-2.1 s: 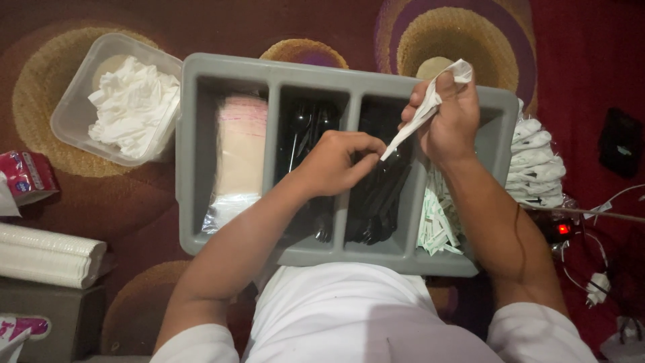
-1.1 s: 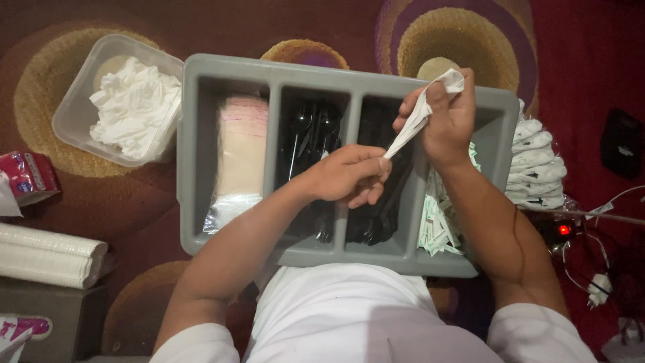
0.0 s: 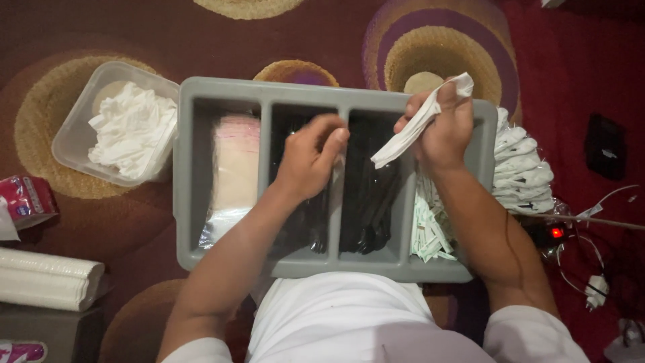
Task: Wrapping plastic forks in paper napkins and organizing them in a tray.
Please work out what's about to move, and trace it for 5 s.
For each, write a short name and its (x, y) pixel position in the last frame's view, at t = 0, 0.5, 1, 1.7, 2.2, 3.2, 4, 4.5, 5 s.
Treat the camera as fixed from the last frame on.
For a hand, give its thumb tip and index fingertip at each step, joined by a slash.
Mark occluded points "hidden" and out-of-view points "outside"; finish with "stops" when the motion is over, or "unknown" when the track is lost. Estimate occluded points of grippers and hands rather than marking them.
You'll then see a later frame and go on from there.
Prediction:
black plastic cutlery wrapped in a white napkin: (423, 117) (413, 115) (414, 116) (411, 118) (408, 122) (361, 83) (395, 65) (393, 57) (381, 61)
left hand: (344, 136)/(348, 129) (373, 158)/(378, 155) (365, 155)/(371, 152) (373, 172)/(376, 182) (374, 173)/(364, 190) (349, 139)/(353, 156) (349, 147)/(368, 193) (234, 165)/(226, 144) (228, 160)/(227, 152)
right hand: (458, 86)/(442, 89) (441, 89)/(433, 91) (446, 89)/(436, 91) (431, 94)/(433, 94) (431, 93)/(419, 92) (374, 136)/(381, 125) (389, 125)/(389, 113) (386, 112)/(385, 104) (380, 115)/(378, 108)

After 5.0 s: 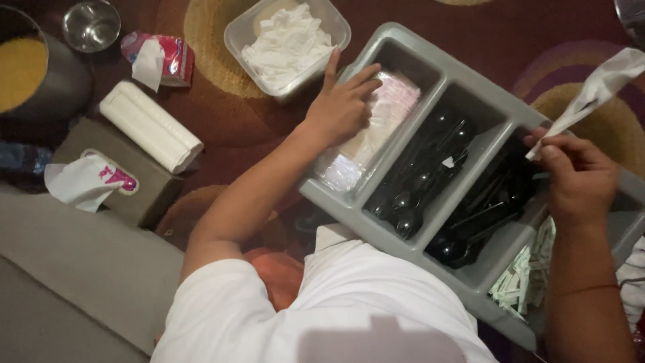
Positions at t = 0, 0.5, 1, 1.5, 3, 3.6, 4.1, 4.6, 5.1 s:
black plastic cutlery wrapped in a white napkin: (590, 99) (570, 104) (572, 105) (573, 108) (565, 105) (562, 106) (556, 109) stops
clear plastic sleeve: (369, 129) (442, 145) (374, 109) (375, 85) (371, 124) (387, 63) (372, 131) stops
left hand: (364, 118)/(366, 111) (491, 114)/(489, 115) (389, 78)/(382, 75) (376, 73)/(375, 67) (359, 118)/(388, 101) (392, 63)/(400, 30) (370, 125)/(385, 111) (366, 134)/(404, 113) (347, 148)/(395, 85)
right hand: (546, 151)/(550, 143) (528, 160)/(530, 149) (537, 164)/(537, 150) (538, 164)/(539, 149) (535, 160)/(535, 147) (533, 161)/(532, 147) (528, 164)/(528, 151) stops

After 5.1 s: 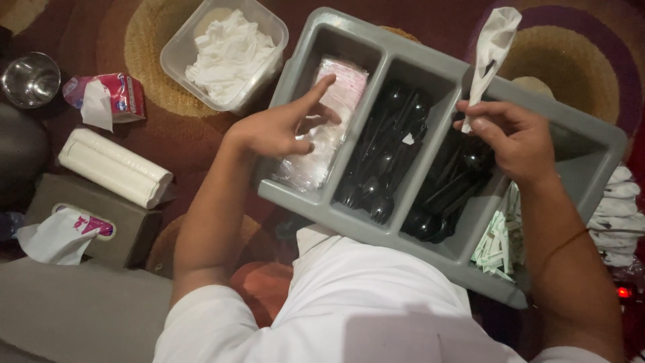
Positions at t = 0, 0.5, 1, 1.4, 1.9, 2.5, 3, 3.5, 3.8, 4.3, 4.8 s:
black plastic cutlery wrapped in a white napkin: (487, 66) (485, 68) (483, 69) (478, 72) (484, 73) (544, 55) (546, 54) (570, 47) (592, 47) (639, 54) (616, 56)
clear plastic sleeve: (321, 126) (319, 129) (321, 128) (314, 134) (314, 133) (459, 132) (440, 169) (443, 140) (453, 118) (445, 106) (452, 101)
left hand: (297, 149)/(330, 77) (301, 146)/(324, 130) (331, 132)/(322, 130) (325, 128)/(334, 138) (328, 117)/(339, 135) (454, 107)/(457, 116) (440, 168)/(437, 177) (426, 142)/(441, 125) (421, 114)/(433, 105) (474, 162)/(431, 161) (457, 116)/(457, 109)
right hand: (477, 128)/(472, 113) (475, 127)/(470, 113) (475, 130)/(469, 115) (473, 131)/(467, 117) (480, 132)/(474, 119) (513, 144)/(510, 97) (480, 139)/(510, 93) (493, 124)/(529, 83) (494, 124)/(535, 83) (503, 120)/(565, 80) (486, 129)/(539, 89)

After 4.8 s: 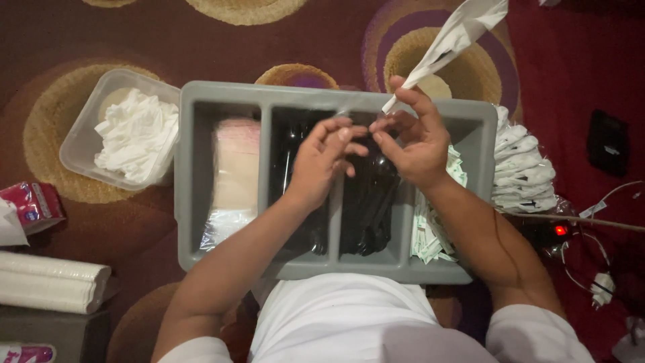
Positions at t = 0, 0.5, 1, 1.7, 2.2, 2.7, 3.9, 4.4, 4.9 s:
black plastic cutlery wrapped in a white napkin: (443, 51) (419, 56) (387, 66) (345, 121) (341, 124) (339, 123) (329, 132) (328, 132) (319, 127)
clear plastic sleeve: (338, 119) (332, 103) (297, 92) (284, 87) (288, 89) (293, 91) (306, 104) (296, 97) (291, 102)
left hand: (345, 131)/(348, 122) (347, 136)/(338, 129) (313, 112)/(298, 111) (287, 98)/(272, 96) (298, 104)/(282, 98) (308, 109)/(292, 103) (330, 134)/(320, 116) (350, 145)/(337, 140) (330, 125)/(319, 127)
right hand: (374, 135)/(399, 92) (361, 141)/(382, 97) (381, 131)/(379, 112) (380, 162)/(375, 160) (374, 166)/(369, 165) (373, 165)/(368, 165) (370, 165)/(366, 170) (366, 166)/(364, 169) (416, 131)/(415, 121)

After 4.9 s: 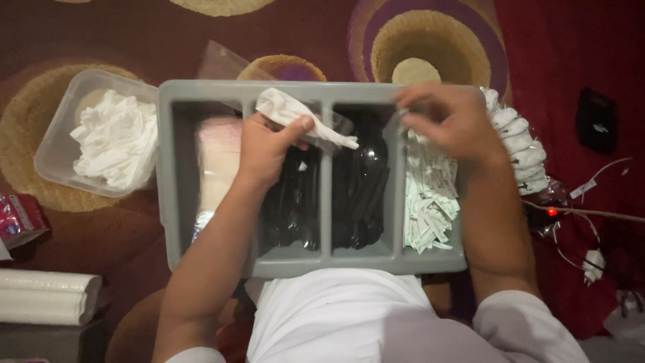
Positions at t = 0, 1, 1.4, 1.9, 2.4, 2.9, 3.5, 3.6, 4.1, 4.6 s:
black plastic cutlery wrapped in a white napkin: (303, 119) (299, 111) (300, 117) (299, 117) (291, 113) (296, 114) stops
clear plastic sleeve: (272, 94) (261, 90) (267, 92) (267, 93) (256, 90) (261, 90) stops
toothpick in a white and green paper wrapper: hidden hidden hidden hidden hidden hidden (423, 131) (422, 129) (399, 99) (391, 103)
left hand: (314, 116)/(304, 119) (302, 112)/(298, 105) (308, 116)/(296, 115) (309, 116)/(297, 115) (297, 110)/(285, 110) (305, 111)/(293, 113) stops
right hand: (403, 118)/(402, 108) (426, 142)/(441, 139) (416, 148)/(432, 148) (422, 140)/(434, 145) (418, 153)/(437, 154) (426, 151)/(428, 133) (431, 141)/(438, 139) (433, 136)/(438, 137) (408, 116)/(408, 108) (404, 118)/(400, 109)

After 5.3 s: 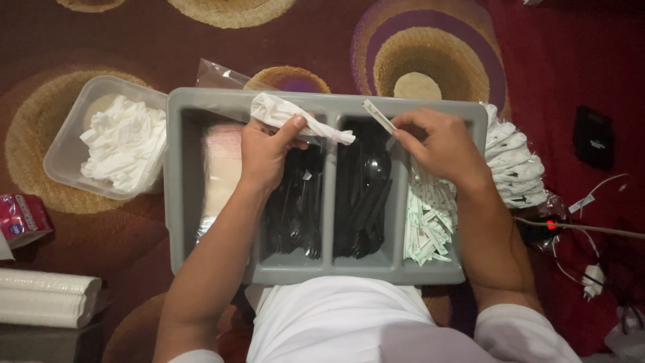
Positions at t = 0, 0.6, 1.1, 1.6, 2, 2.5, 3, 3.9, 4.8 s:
black plastic cutlery wrapped in a white napkin: (300, 119) (296, 118) (308, 126) (315, 132) (317, 136) (317, 134) (315, 132) (312, 127) (309, 127)
clear plastic sleeve: (265, 101) (262, 100) (271, 105) (283, 109) (287, 119) (287, 116) (283, 113) (276, 112) (272, 113)
toothpick in a white and green paper wrapper: (381, 118) (364, 141) (359, 148) (349, 148) (345, 147) (344, 147) (342, 145) (343, 140) (341, 139)
left hand: (306, 117)/(294, 116) (307, 115)/(296, 116) (323, 121)/(311, 124) (332, 134)/(320, 133) (336, 144)/(322, 121) (334, 142)/(320, 121) (335, 135)/(320, 122) (325, 127)/(312, 124) (323, 129)/(307, 116)
right hand: (396, 133)/(395, 127) (383, 145)/(377, 142) (376, 150)/(370, 147) (370, 152)/(368, 148) (367, 152)/(366, 149) (366, 153)/(366, 148) (363, 151)/(367, 149) (368, 149)/(363, 142) (362, 145)/(358, 135)

